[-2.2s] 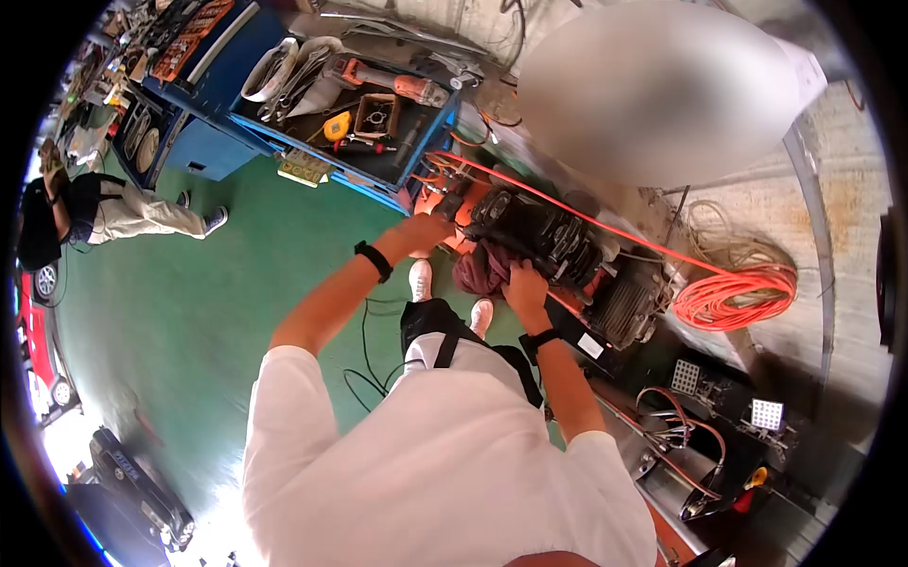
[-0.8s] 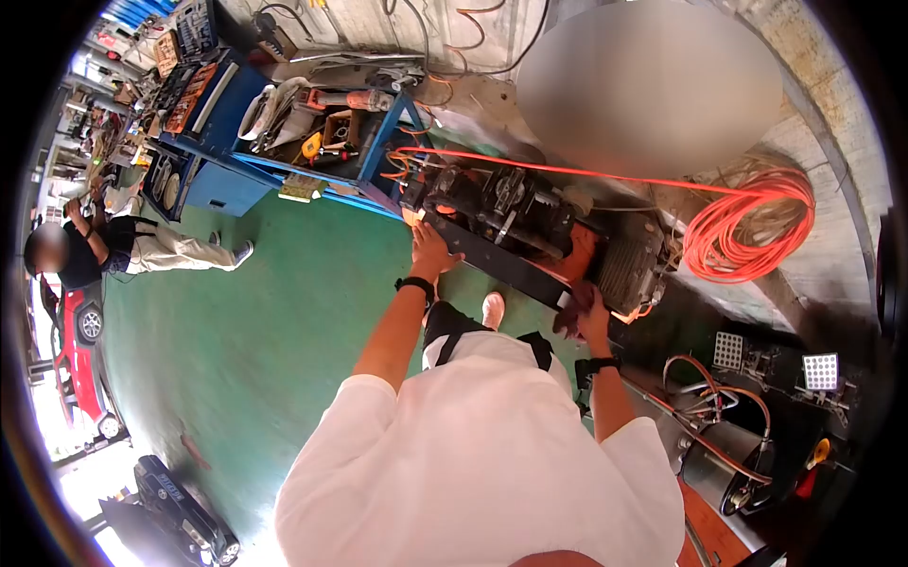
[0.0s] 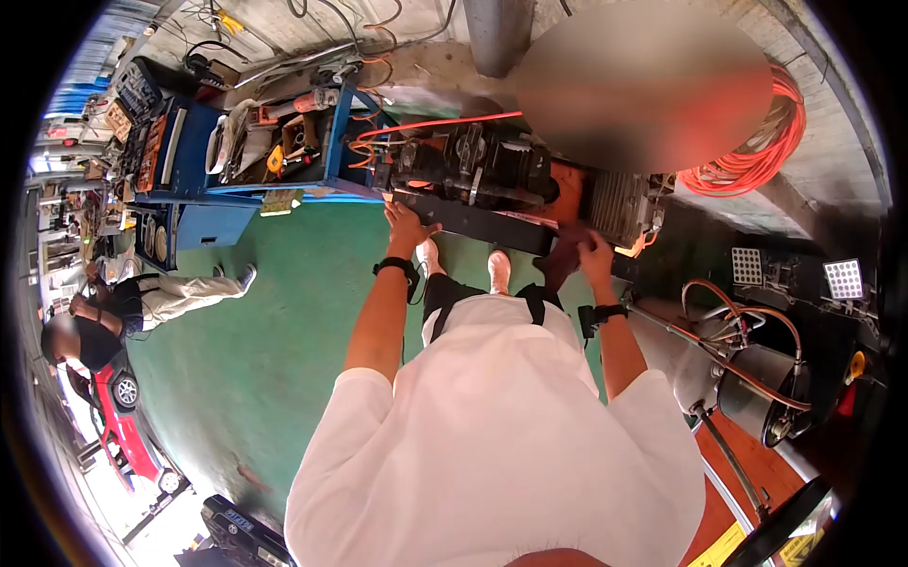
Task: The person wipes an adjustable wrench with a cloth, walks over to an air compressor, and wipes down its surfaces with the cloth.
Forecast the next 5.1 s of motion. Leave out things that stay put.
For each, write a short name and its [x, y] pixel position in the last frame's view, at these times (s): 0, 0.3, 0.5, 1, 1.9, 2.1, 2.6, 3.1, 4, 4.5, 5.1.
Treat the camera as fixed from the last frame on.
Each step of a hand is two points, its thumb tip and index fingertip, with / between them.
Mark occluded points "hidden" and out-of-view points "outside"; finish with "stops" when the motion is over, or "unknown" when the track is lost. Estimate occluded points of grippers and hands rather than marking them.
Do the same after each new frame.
maroon cleaning cloth: [563, 255] [578, 248] [567, 248] [610, 266] [608, 269] [605, 263] [502, 243] [379, 212] [323, 233] [286, 213] [313, 177]
left hand: [441, 228]/[396, 203] [441, 231]/[398, 203] [441, 230]/[396, 201] [439, 234]/[394, 206] [438, 232]/[394, 202] [433, 234]/[394, 202] [404, 242]/[389, 211] [394, 248]/[378, 212] [310, 256]/[307, 230] [279, 228]/[276, 222] [299, 191]/[301, 175]
right hand: [579, 245]/[587, 228] [604, 248]/[611, 236] [564, 261]/[578, 242] [601, 276]/[626, 256] [598, 279]/[605, 258] [597, 274]/[609, 259] [506, 260]/[505, 234] [385, 215]/[379, 203] [315, 235]/[324, 231] [296, 199]/[292, 190] [327, 176]/[327, 167]

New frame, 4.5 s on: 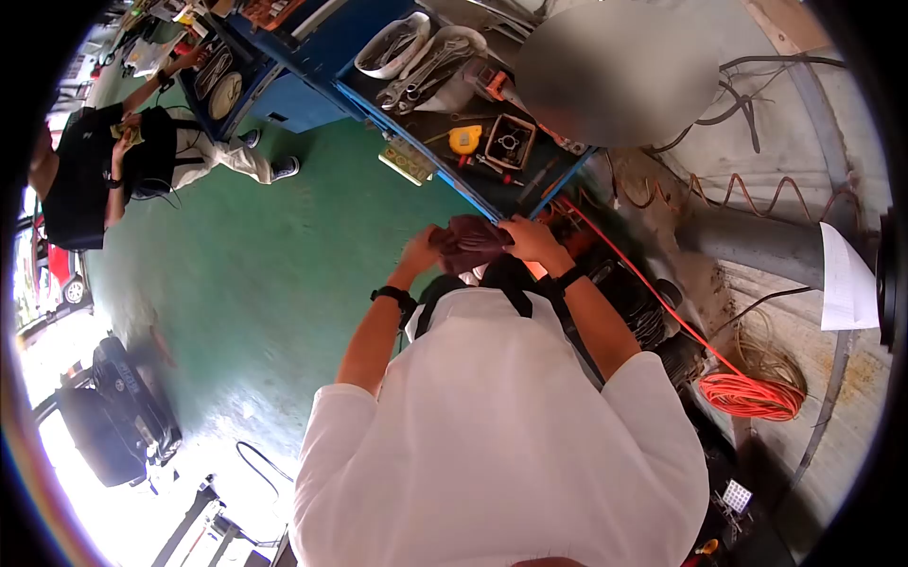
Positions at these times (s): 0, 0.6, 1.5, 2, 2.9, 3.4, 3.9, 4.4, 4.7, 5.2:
maroon cleaning cloth: [470, 242] [519, 225] [465, 190] [431, 167] [507, 210] [558, 215] [559, 219] [542, 222] [541, 212] [536, 224]
left hand: [444, 244]/[441, 230] [486, 216]/[497, 199] [444, 184]/[450, 204] [411, 152]/[425, 147] [494, 231]/[500, 230] [466, 199]/[470, 182] [446, 203]/[453, 177] stops
right hand: [501, 250]/[499, 230] [543, 250]/[545, 236] [488, 222]/[489, 195] [460, 205]/[453, 189] [510, 222]/[516, 198] [559, 226]/[562, 210] [565, 228]/[571, 210] [548, 226]/[551, 205] [543, 217]/[548, 201] [536, 230]/[534, 221]

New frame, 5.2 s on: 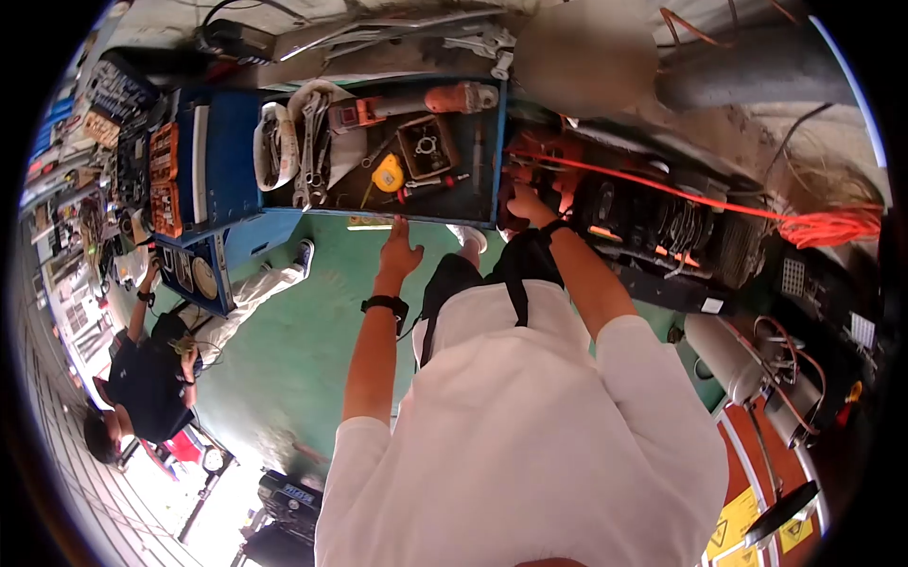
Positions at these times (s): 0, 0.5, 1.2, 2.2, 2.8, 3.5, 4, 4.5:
maroon cleaning cloth: [508, 198] [496, 205] [508, 202] [508, 169] [499, 151] [498, 158] [498, 173] [458, 221]
left hand: [418, 250]/[402, 220] [417, 248]/[402, 217] [418, 246]/[402, 218] [419, 247]/[402, 221] [419, 247]/[402, 220] [419, 246]/[402, 220] [418, 246]/[402, 219] [454, 249]/[434, 205]
right hand: [511, 205]/[505, 197] [509, 206]/[497, 195] [512, 201]/[504, 192] [508, 181]/[508, 154] [500, 161]/[495, 135] [494, 156]/[494, 131] [491, 177]/[496, 166] [455, 219]/[453, 205]

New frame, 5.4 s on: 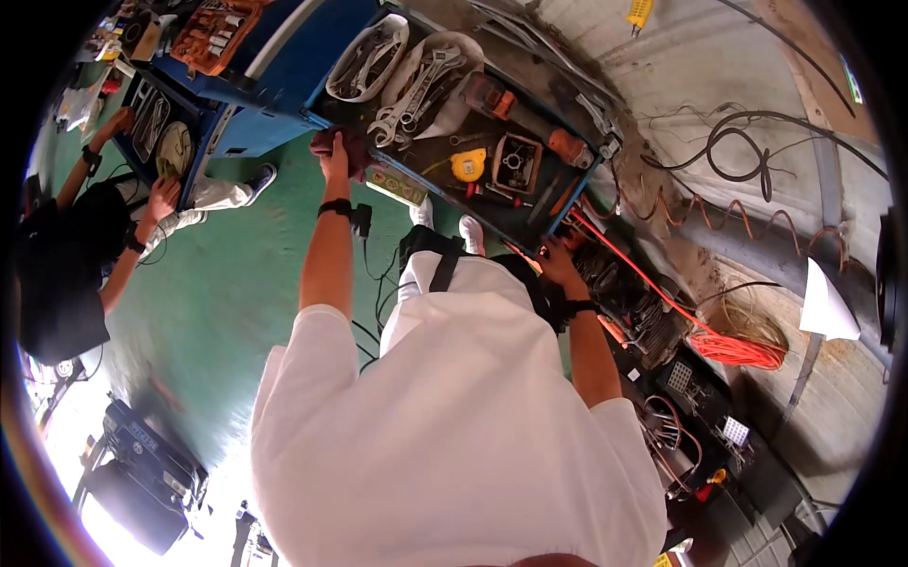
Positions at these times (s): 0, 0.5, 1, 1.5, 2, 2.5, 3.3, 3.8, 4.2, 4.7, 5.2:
maroon cleaning cloth: [342, 147] [382, 171] [390, 175] [382, 159] [399, 176] [415, 183] [335, 191] [307, 115] [351, 140] [409, 189] [496, 237]
left hand: [343, 131]/[337, 138] [382, 157]/[374, 168] [385, 164]/[373, 167] [401, 174]/[383, 161] [401, 195]/[393, 167] [422, 209]/[415, 173] [333, 209]/[319, 194] [318, 118]/[302, 107] [371, 156]/[350, 144] [406, 201]/[416, 192] [498, 245]/[497, 237]
right hand: [533, 254]/[540, 236] [535, 258]/[536, 246] [547, 252]/[547, 246] [542, 259]/[545, 242] [545, 257]/[545, 241] [542, 261]/[543, 243] [537, 260]/[544, 241] [531, 259]/[543, 240] [531, 259]/[543, 242] [539, 266]/[541, 259] [500, 260]/[512, 217]

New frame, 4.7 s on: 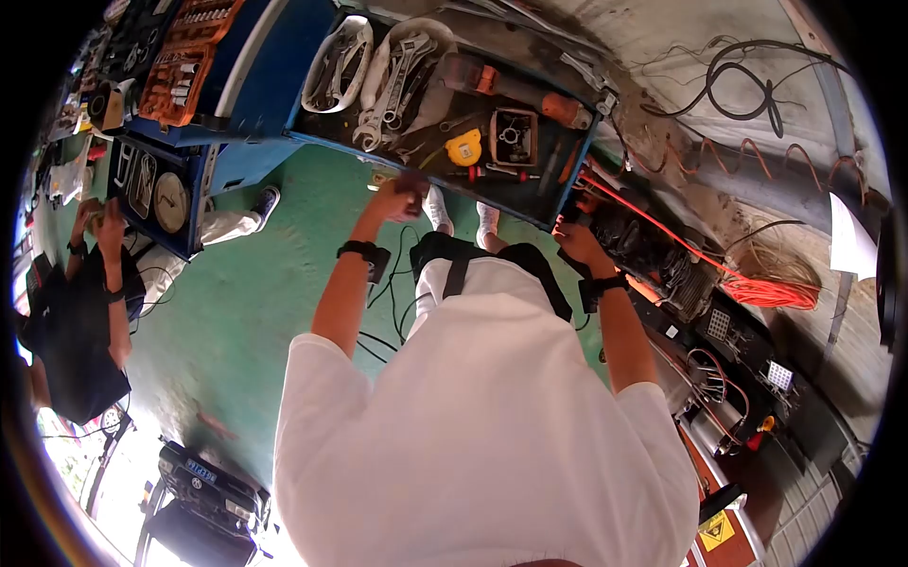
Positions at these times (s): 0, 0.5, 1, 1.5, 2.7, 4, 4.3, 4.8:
maroon cleaning cloth: [409, 186] [505, 219] [530, 231] [581, 167] [567, 195] [447, 69] [471, 62] [466, 50]
left hand: [408, 199]/[417, 187] [509, 226]/[507, 218] [521, 188]/[546, 203] [480, 205]/[458, 181] [530, 235]/[520, 189] [446, 130]/[440, 104] [445, 123]/[438, 97] [449, 106]/[447, 78]
right hand: [556, 239]/[558, 230] [514, 242]/[517, 195] [530, 258]/[522, 200] [581, 179]/[590, 148] [562, 200]/[569, 180] [446, 74]/[453, 47] [469, 48]/[491, 29] [459, 60]/[476, 36]

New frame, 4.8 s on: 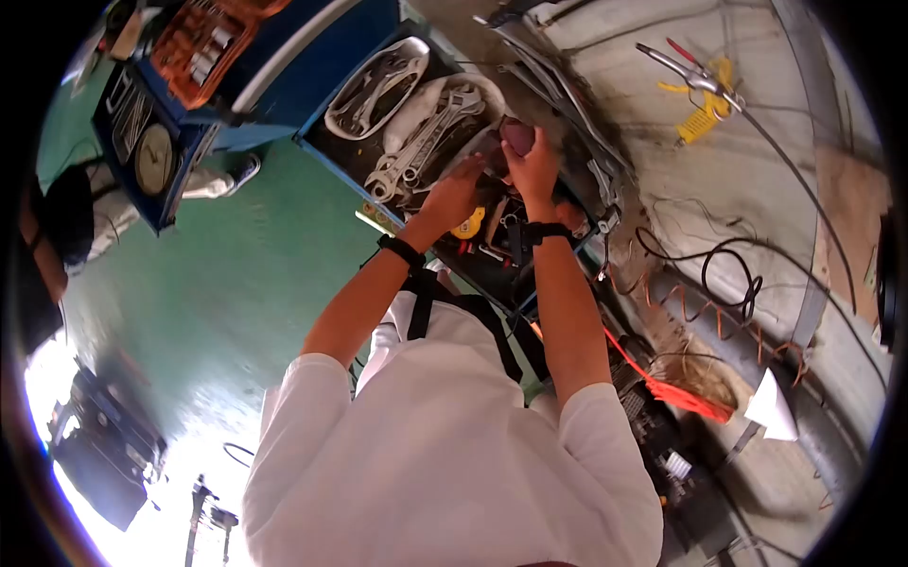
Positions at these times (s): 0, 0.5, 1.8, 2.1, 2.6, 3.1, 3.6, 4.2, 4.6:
maroon cleaning cloth: [514, 140] [553, 200] [571, 240] [535, 171] [531, 168] [541, 164] [503, 195] [601, 243] [533, 230]
left hand: [474, 194]/[485, 164] [501, 177]/[518, 149] [502, 173]/[516, 141] [472, 191]/[492, 158] [479, 195]/[489, 158] [474, 193]/[488, 159] [459, 187]/[494, 156] [466, 191]/[493, 157] [469, 194]/[491, 153]
right hand: [503, 147]/[530, 129] [553, 215]/[564, 195] [569, 239]/[599, 231] [534, 169]/[559, 158] [544, 166]/[548, 153] [544, 172]/[545, 155] [496, 201]/[515, 197] [604, 237]/[615, 239] [541, 224]/[548, 216]

